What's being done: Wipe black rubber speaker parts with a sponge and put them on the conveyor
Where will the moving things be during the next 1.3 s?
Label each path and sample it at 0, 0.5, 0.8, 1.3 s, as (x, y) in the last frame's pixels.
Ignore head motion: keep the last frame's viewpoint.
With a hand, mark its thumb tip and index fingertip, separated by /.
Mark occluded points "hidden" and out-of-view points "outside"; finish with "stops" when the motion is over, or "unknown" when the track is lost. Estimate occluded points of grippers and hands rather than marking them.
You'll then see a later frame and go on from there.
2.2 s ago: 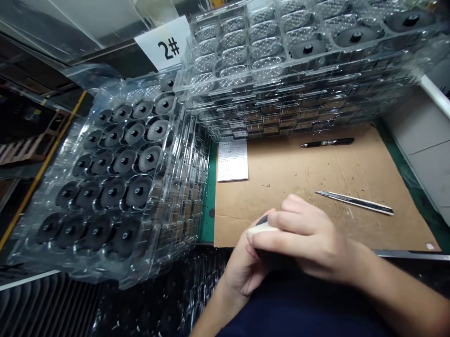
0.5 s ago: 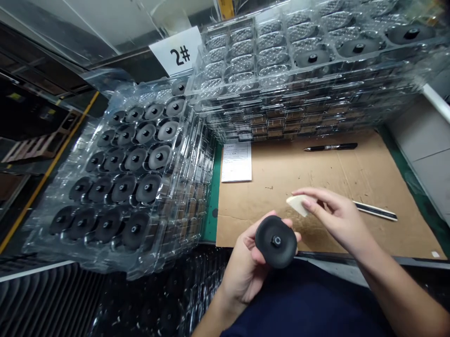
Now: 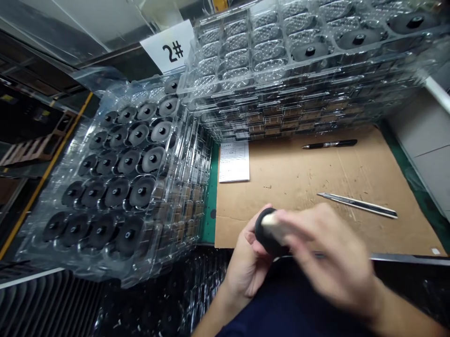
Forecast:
black rubber speaker part: (271, 232) (252, 218) (254, 222) (260, 233)
cream wedge sponge: (275, 227) (270, 258) (295, 232) (295, 235)
left hand: (262, 240)/(267, 209) (240, 232)/(249, 199) (237, 230)/(252, 202) (244, 250)/(258, 210)
right hand: (294, 237)/(282, 218) (284, 260)/(266, 251) (299, 233)/(289, 224) (295, 235)/(287, 225)

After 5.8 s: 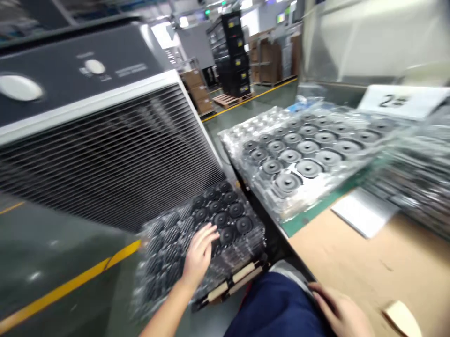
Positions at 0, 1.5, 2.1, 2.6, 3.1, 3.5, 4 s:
black rubber speaker part: hidden hidden (416, 279) (380, 255) (382, 254) (385, 256) (407, 277)
cream wedge sponge: (402, 318) (402, 318) (399, 316) (397, 314) (375, 308) (408, 328) (416, 303)
left hand: (211, 242)/(221, 237) (445, 308)/outside (400, 256)/(422, 265) (371, 240)/(384, 252) (377, 247)/(375, 242) (381, 249)/(375, 240) (403, 272)/(395, 256)

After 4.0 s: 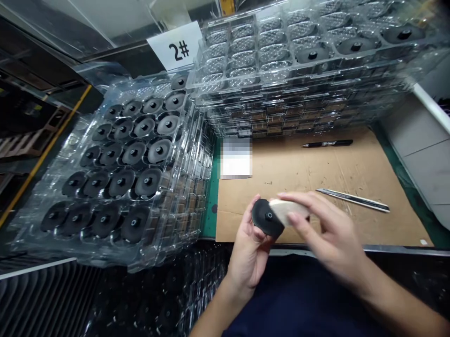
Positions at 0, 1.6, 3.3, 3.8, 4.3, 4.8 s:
black rubber speaker part: (268, 217) (276, 218) (275, 223) (277, 225) (275, 223) (273, 220)
cream wedge sponge: (287, 211) (254, 234) (267, 207) (306, 231) (296, 217) (285, 201)
left hand: (261, 224)/(258, 201) (285, 225)/(287, 209) (267, 226)/(276, 202) (259, 227)/(276, 203) unknown
right hand: (290, 223)/(279, 205) (279, 229)/(258, 222) (294, 202)/(274, 203) (308, 223)/(298, 219) (287, 215)/(269, 214) (294, 197)/(281, 195)

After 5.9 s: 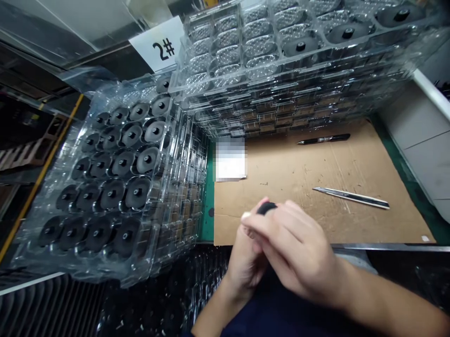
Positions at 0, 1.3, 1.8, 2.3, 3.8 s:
black rubber speaker part: (266, 213) (270, 226) (263, 223) hidden (265, 241)
cream wedge sponge: (247, 218) (268, 225) (276, 230) (246, 235) (251, 220)
right hand: (269, 241)/(251, 227) (290, 238)/(276, 216) (285, 239)/(267, 228) (265, 232)/(249, 231) (272, 217)/(254, 218)

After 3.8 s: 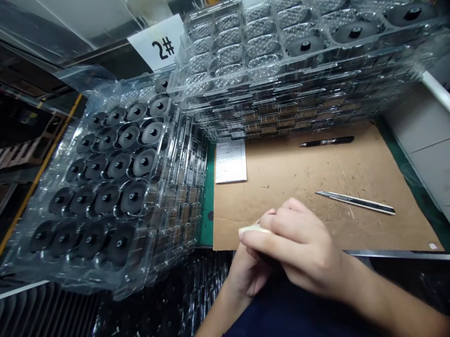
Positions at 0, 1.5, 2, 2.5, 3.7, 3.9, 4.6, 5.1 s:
black rubber speaker part: (267, 251) (257, 225) (263, 232) (264, 233) (260, 224) (263, 220) (251, 218) (250, 217)
cream wedge sponge: (253, 230) (307, 214) (298, 227) (300, 225) (294, 217) stops
silver utility knife: (356, 202) (356, 202) (356, 202) (356, 202) (356, 202) (358, 205) (307, 235) (301, 232)
left hand: (258, 238)/(268, 223) (241, 237)/(248, 204) (245, 241)/(256, 206) (249, 244)/(257, 209) (272, 239)/(224, 207) (278, 233)/(232, 207) (269, 226)/(224, 210) (267, 226)/(223, 210)
right hand: (275, 227)/(256, 227) (311, 213)/(301, 202) (296, 224)/(288, 214) (303, 226)/(295, 215) (317, 210)/(313, 195) (338, 201)/(339, 195) (302, 235)/(285, 217) (299, 238)/(281, 219)

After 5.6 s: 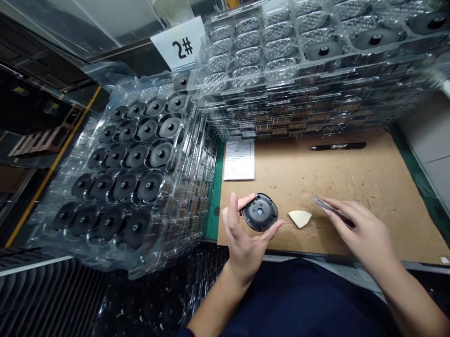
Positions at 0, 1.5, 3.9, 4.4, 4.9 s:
black rubber speaker part: (259, 213) (297, 244) hidden hidden hidden
silver utility knife: (345, 219) (359, 215) stops
left hand: (278, 224)/(233, 199) (313, 276)/(283, 197) unknown
right hand: (330, 214)/(323, 202) (309, 249)/(303, 242) outside unknown

